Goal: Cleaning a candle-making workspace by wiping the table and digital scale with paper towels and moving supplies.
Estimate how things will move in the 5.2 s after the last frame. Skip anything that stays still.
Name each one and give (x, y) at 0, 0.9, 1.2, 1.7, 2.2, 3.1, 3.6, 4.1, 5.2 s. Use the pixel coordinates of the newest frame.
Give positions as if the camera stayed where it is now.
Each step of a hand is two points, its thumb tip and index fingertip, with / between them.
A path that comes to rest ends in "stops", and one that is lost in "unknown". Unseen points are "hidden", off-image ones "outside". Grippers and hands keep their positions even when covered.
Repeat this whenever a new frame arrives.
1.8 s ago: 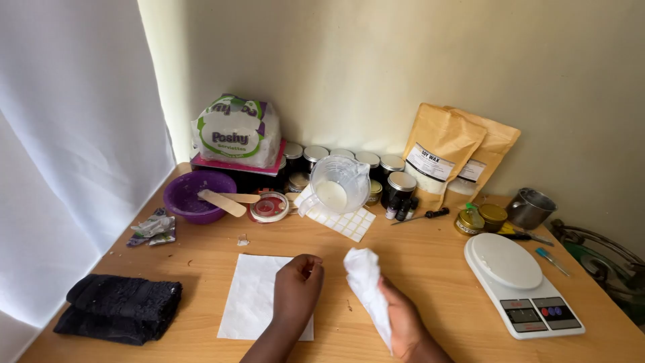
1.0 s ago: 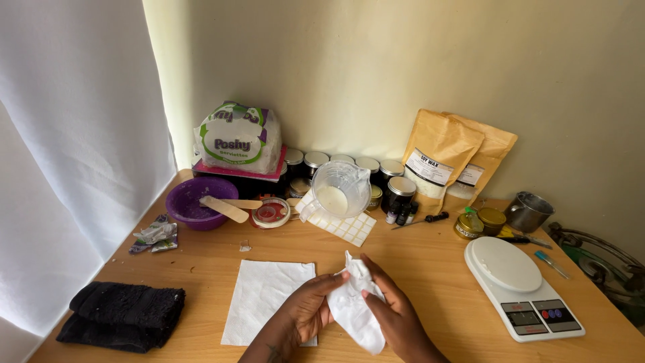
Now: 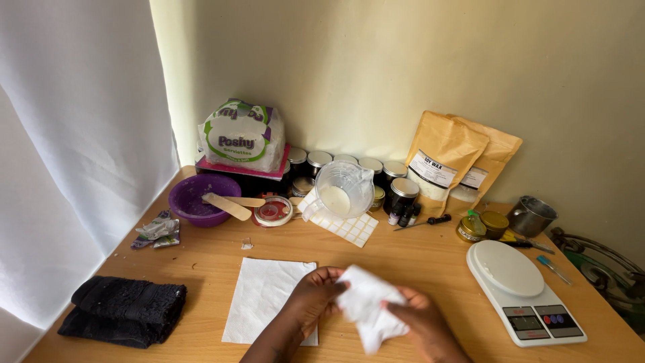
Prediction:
crumpled white paper towel: (370, 307) (449, 288) (459, 276) (405, 261) (443, 348) (350, 264) (388, 302) (462, 301) (443, 253)
left hand: (348, 283)/(348, 274) (332, 267)/(336, 274) (331, 266)/(334, 273) (329, 265)/(334, 270) (329, 266)/(334, 272) (293, 287)/(293, 287) (297, 289)/(295, 291) (326, 292)/(324, 287) (334, 279)/(327, 284)
right hand: (384, 304)/(378, 290) (420, 291)/(414, 265) (422, 252)/(438, 247) (369, 265)/(374, 243) (396, 338)/(416, 312) (304, 258)/(319, 235) (348, 331)/(345, 292) (415, 279)/(443, 268) (405, 253)/(414, 232)

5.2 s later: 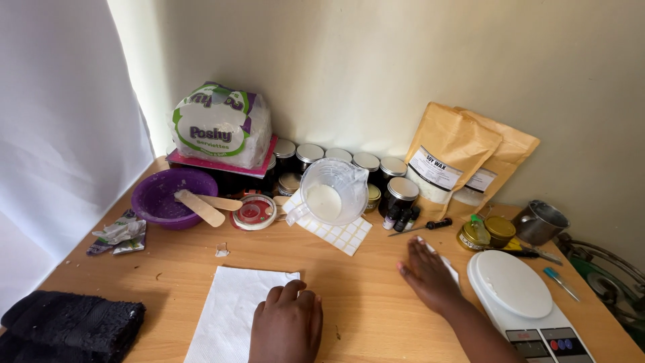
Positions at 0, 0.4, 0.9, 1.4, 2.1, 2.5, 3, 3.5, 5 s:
crumpled white paper towel: (441, 262) (400, 297) (367, 335) (367, 335) (367, 335) (367, 335) (272, 306) (163, 274) (248, 248)
white digital kitchen scale: (526, 311) (526, 311) (526, 311) (495, 307) (445, 305) (413, 302) (344, 299) (272, 285) (207, 308)
left hand: (318, 300)/(310, 303) (323, 305)/(316, 313) (315, 298)/(309, 310) (321, 300)/(313, 310) (324, 304)/(319, 307) (274, 299)/(285, 289) (328, 292)/(319, 290) (151, 287)/(151, 278) (218, 277)/(242, 253)
right hand: (400, 265)/(411, 240) (351, 344)/(355, 289) (455, 264)/(448, 244) (526, 275)/(519, 278) (456, 281)/(449, 283) (431, 274)/(418, 278) (365, 261)/(343, 261) (298, 258)/(300, 253) (227, 276)/(230, 264)

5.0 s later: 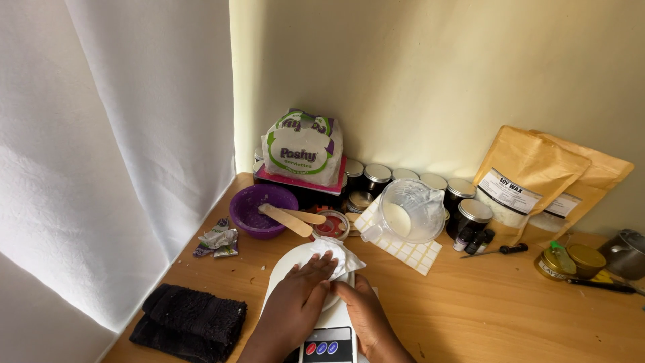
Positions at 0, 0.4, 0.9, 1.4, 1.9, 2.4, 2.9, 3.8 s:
crumpled white paper towel: (335, 258) (305, 254) (283, 251) (313, 266) (281, 257) (276, 267) (318, 276) (454, 356)
white digital kitchen scale: (314, 309) (323, 311) (333, 298) (346, 286) (338, 288) (347, 291) (539, 321) (508, 301)
left hand: (324, 281)/(339, 261) (313, 270)/(309, 251) (275, 265)/(276, 253) (319, 297)/(314, 276) (285, 273)/(290, 287) (269, 262)/(273, 262) (312, 264)/(309, 261) (478, 361)/(473, 358)
right hand: (329, 281)/(327, 271) (338, 286)/(331, 276) (361, 276)/(366, 276) (368, 269)/(372, 269) (370, 269)/(371, 266) (382, 266)/(373, 257) (569, 300)/(545, 305) (511, 341)/(457, 314)

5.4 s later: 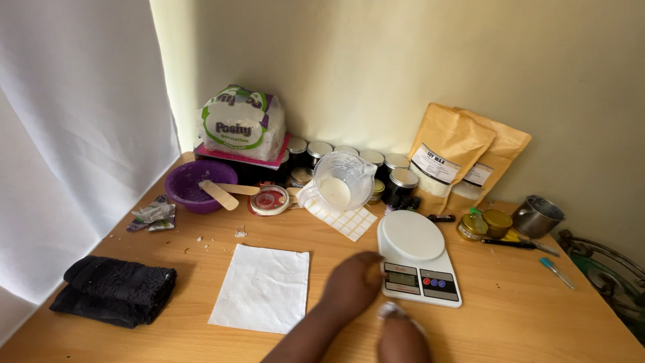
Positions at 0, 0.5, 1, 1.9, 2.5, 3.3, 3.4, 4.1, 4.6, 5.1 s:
crumpled white paper towel: hidden (367, 335) (356, 317) (338, 284) (293, 253) (296, 254) (297, 255) (297, 256) (295, 253) (299, 277)
flat square white paper towel: (263, 288) (263, 288) (241, 273) (238, 289) stops
left hand: (382, 276)/(382, 259) (319, 296)/(289, 274) (257, 249)/(260, 251) (331, 282)/(326, 267) (294, 256)/(294, 261) (297, 259)/(298, 260) (297, 260)/(299, 262) (297, 261)/(299, 262) (297, 258)/(292, 269) (294, 261)/(286, 256)

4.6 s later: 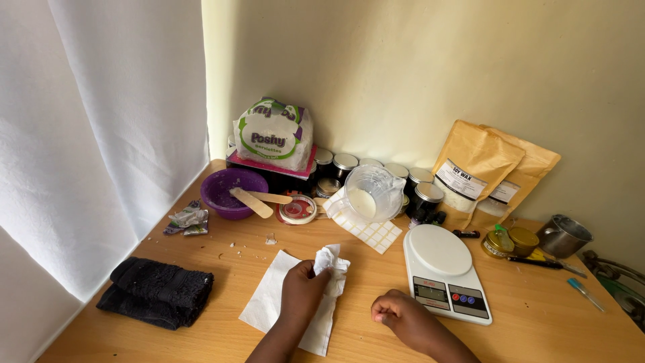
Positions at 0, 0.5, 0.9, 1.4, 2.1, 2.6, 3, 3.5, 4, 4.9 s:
crumpled white paper towel: (331, 265) (334, 290) (325, 291) (325, 291) (333, 290) (338, 289) (336, 288) (337, 287) (338, 290) (329, 284)
wooden stirring stick: (268, 197) (268, 197) (260, 193) (298, 182) (376, 264) (384, 261) (389, 261) (383, 263) (378, 268) (409, 253)
left hand: (329, 271)/(325, 281) (326, 273)/(318, 268) (283, 263)/(265, 235) (309, 242)/(306, 232) (378, 285)/(372, 281) (339, 303)/(337, 288) (335, 301)/(332, 296) (336, 301)/(330, 302) (336, 303)/(333, 300) (352, 297)/(356, 285)
right hand: (376, 310)/(374, 318) (319, 220)/(318, 232) (281, 192)/(273, 194) (339, 212)/(333, 204) (378, 293)/(377, 289) (377, 281)/(378, 287) (376, 281)/(372, 280) (374, 286)/(372, 284) (374, 292)/(369, 286) (387, 270)/(386, 272)

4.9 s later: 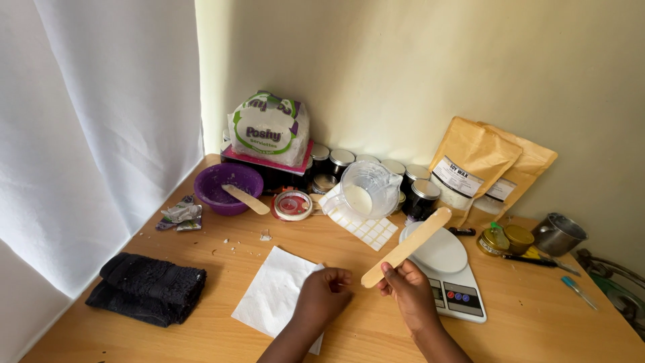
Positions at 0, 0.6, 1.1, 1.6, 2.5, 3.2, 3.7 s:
crumpled white paper towel: (325, 278) (318, 272) (318, 272) (318, 272) (335, 293) (375, 264) (373, 278)
wooden stirring stick: (406, 247) (411, 238) (264, 180) (252, 189) stops
left hand: (349, 291)/(352, 279) (369, 288)/(367, 296) (359, 299)/(351, 303) (327, 251)/(333, 255) (332, 266)/(340, 273) (352, 273)/(362, 266) (341, 263)/(360, 269)
right hand: (384, 264)/(382, 267) (393, 255)/(388, 253) (288, 185)/(283, 188) (323, 238)/(317, 238) (337, 282)/(337, 282) (392, 249)/(382, 254) (378, 266)/(374, 261)

